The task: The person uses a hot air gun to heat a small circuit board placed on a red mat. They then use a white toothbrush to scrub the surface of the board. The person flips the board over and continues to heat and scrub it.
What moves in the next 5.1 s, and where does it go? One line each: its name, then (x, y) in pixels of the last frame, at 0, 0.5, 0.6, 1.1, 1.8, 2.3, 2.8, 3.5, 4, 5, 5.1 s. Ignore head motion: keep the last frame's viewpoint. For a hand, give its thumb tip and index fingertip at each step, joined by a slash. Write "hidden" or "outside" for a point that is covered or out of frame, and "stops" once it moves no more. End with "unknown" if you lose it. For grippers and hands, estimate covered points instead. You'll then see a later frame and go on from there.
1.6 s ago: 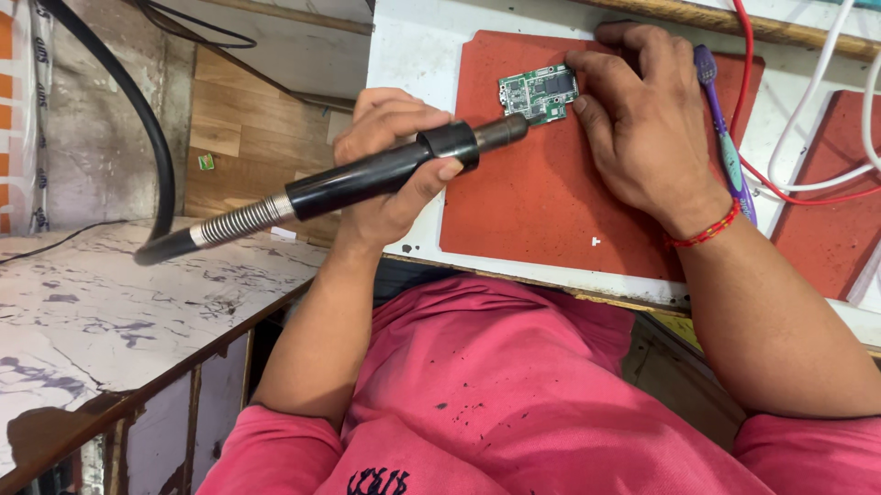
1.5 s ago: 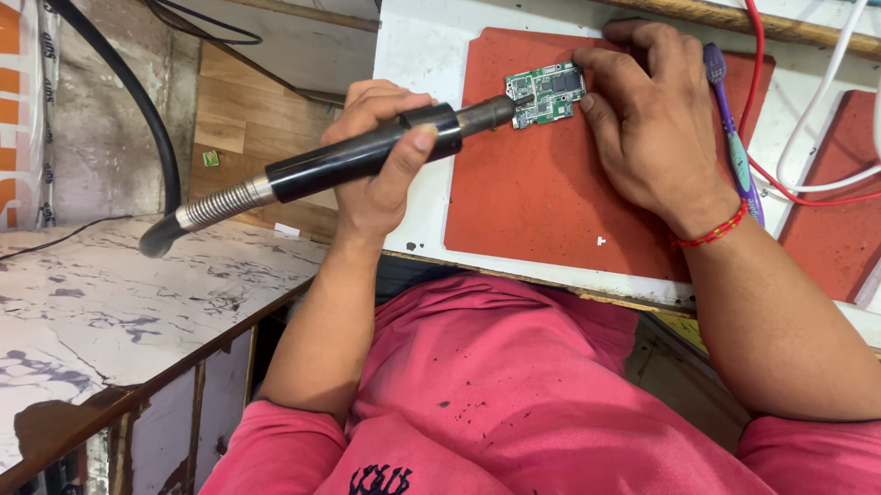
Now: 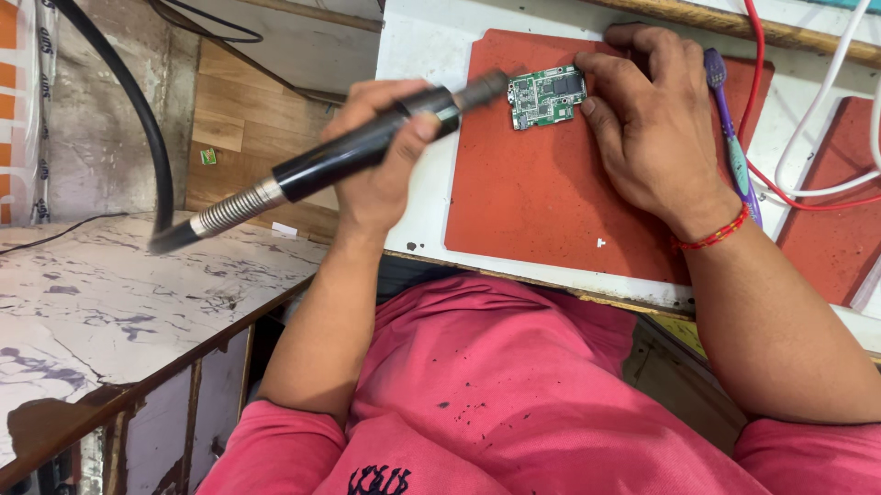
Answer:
black hot air gun: (366, 147) (390, 140) (382, 145) (384, 135) (399, 140) (405, 149) (402, 139) (401, 137) (404, 141) (399, 159) (393, 147)
small green circuit board: (546, 96) (538, 105) (537, 111) (534, 106) (535, 107) (536, 106) (536, 106) (534, 107) (532, 110) (539, 97) (539, 100)
left hand: (437, 129)/(426, 98) (468, 123)/(459, 89) (460, 122)/(447, 91) (457, 114)/(445, 85) (475, 123)/(462, 93) (482, 132)/(469, 103) (478, 127)/(463, 96) (482, 130)/(464, 100) (484, 128)/(463, 94) (480, 147)/(465, 110) (479, 141)/(461, 105)
right hand: (586, 106)/(586, 70) (579, 112)/(575, 71) (581, 115)/(578, 71) (577, 116)/(574, 72) (574, 116)/(574, 71) (577, 115)/(572, 71) (578, 115)/(572, 71) (574, 114)/(567, 73) (574, 118)/(568, 74) (575, 114)/(581, 57) (576, 113)/(578, 58)

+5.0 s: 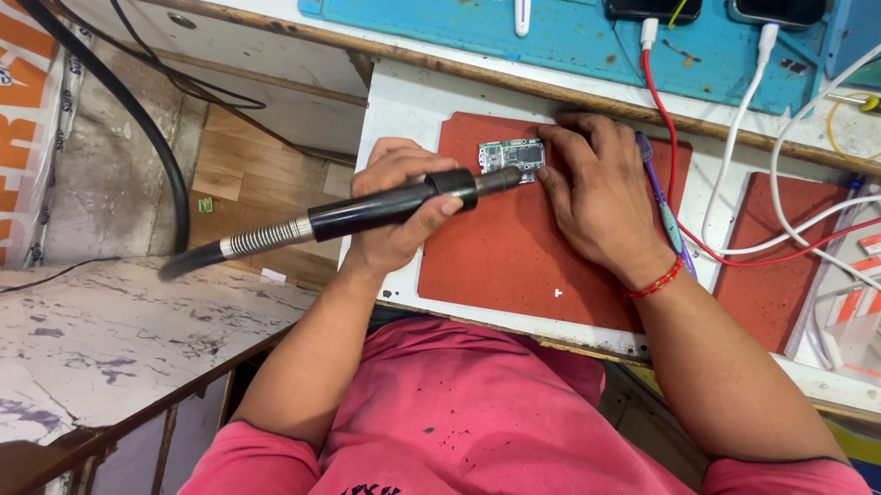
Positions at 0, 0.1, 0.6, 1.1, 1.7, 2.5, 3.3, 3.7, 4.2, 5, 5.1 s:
black hot air gun: (391, 206) (386, 196) (390, 202) (397, 204) (388, 188) (397, 204) (390, 193) (396, 202) (388, 200) stops
left hand: (460, 198)/(448, 167) (459, 194)/(445, 163) (455, 189)/(445, 163) (461, 193)/(448, 162) (462, 185)/(446, 151) (460, 196)/(448, 165) (457, 187)/(442, 158) (462, 192)/(450, 167) (451, 183)/(437, 157) (450, 185)/(437, 160) (450, 179)/(434, 152)

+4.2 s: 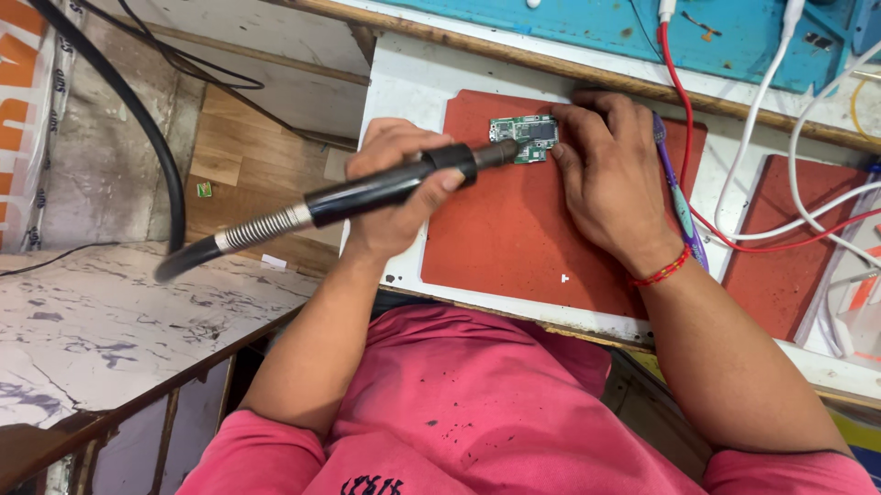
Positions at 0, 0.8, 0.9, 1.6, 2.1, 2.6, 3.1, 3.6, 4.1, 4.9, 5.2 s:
black hot air gun: (390, 186) (389, 180) (386, 180) (389, 177) (387, 177) (394, 184) (388, 177) (386, 176) (387, 177) (374, 194) (384, 204)
left hand: (455, 168)/(441, 140) (455, 170)/(441, 143) (454, 163)/(438, 135) (459, 162)/(443, 135) (458, 161)/(443, 137) (462, 165)/(447, 141) (459, 164)/(444, 138) (457, 160)/(443, 137) (456, 161)/(443, 139) (439, 183)/(424, 155) (450, 187)/(434, 158)

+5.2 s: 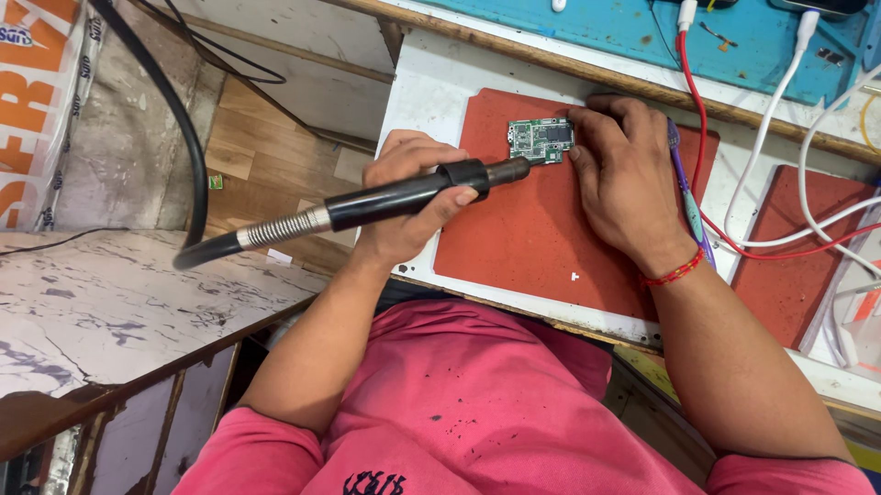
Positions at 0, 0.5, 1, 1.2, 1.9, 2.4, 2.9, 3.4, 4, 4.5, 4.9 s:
black hot air gun: (405, 197) (405, 192) (390, 180) (386, 178) (384, 178) (389, 181) (388, 182) (384, 182) (386, 184) stops
left hand: (470, 183)/(455, 154) (476, 191)/(460, 157) (459, 169)/(439, 142) (458, 170)/(439, 142) (456, 170)/(439, 143) (459, 171)/(442, 143) (447, 161)/(433, 134) (443, 160)/(430, 136) (445, 161)/(431, 138) stops

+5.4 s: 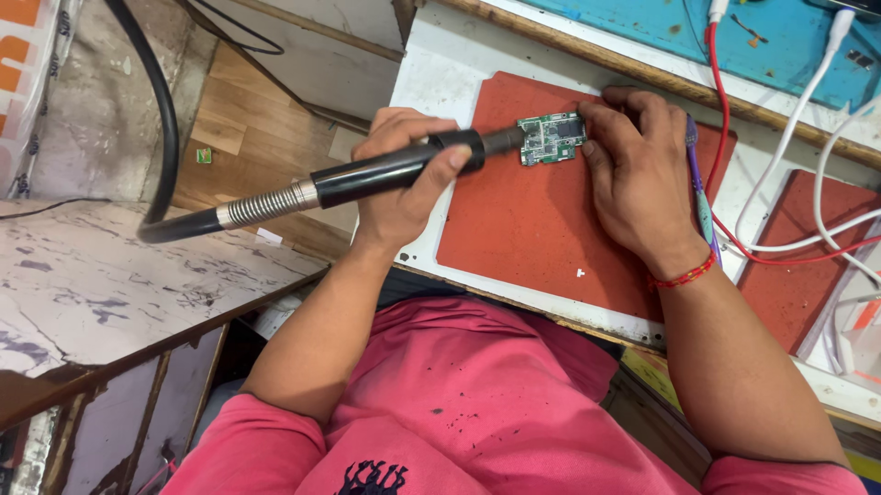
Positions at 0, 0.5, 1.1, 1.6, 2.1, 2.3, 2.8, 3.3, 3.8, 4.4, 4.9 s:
black hot air gun: (396, 169) (393, 168) (389, 161) (390, 162) (392, 162) (384, 155) (385, 156) (398, 163) (404, 160) (410, 166) (410, 169)
small green circuit board: (551, 138) (552, 138) (548, 138) (550, 134) (549, 132) (543, 133) (534, 140) (534, 137) (543, 139) (538, 147) (533, 148)
left hand: (461, 150)/(446, 126) (460, 150)/(444, 128) (464, 150)/(448, 125) (465, 151)/(450, 123) (462, 145)/(447, 117) (461, 149)/(445, 121) (465, 152)/(447, 122) (476, 159)/(460, 127) (482, 159)/(466, 126) (485, 168)/(468, 128) (487, 172)/(471, 133)
right hand: (587, 146)/(582, 108) (587, 148)/(582, 108) (555, 166)/(567, 103) (580, 154)/(584, 103) (570, 155)/(581, 103) (562, 159)/(578, 110) (572, 156)/(570, 123) (563, 163)/(568, 123) (574, 149)/(573, 114) (568, 155)/(566, 119) (567, 157)/(561, 119)

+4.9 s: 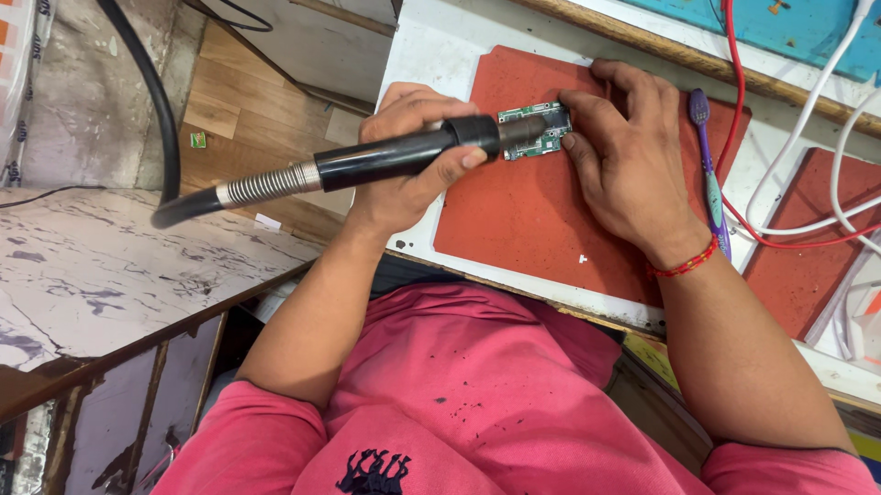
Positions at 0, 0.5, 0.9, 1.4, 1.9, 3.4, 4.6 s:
black hot air gun: (406, 154) (410, 156) (393, 147) (398, 149) (392, 143) (400, 158) (404, 161)
small green circuit board: (534, 131) (535, 132) (557, 118) (558, 119) (558, 113) (555, 121) (549, 120)
left hand: (486, 157)/(469, 115) (486, 159)/(470, 118) (465, 132)/(450, 102) (471, 141)/(456, 110) (469, 135)/(454, 107) (472, 144)/(456, 114) (477, 148)/(460, 112)
right hand: (570, 139)/(564, 99) (569, 139)/(559, 95) (588, 121)/(586, 87) (575, 138)/(580, 83) (565, 144)/(570, 85) (587, 138)/(588, 81) (586, 132)/(590, 95)

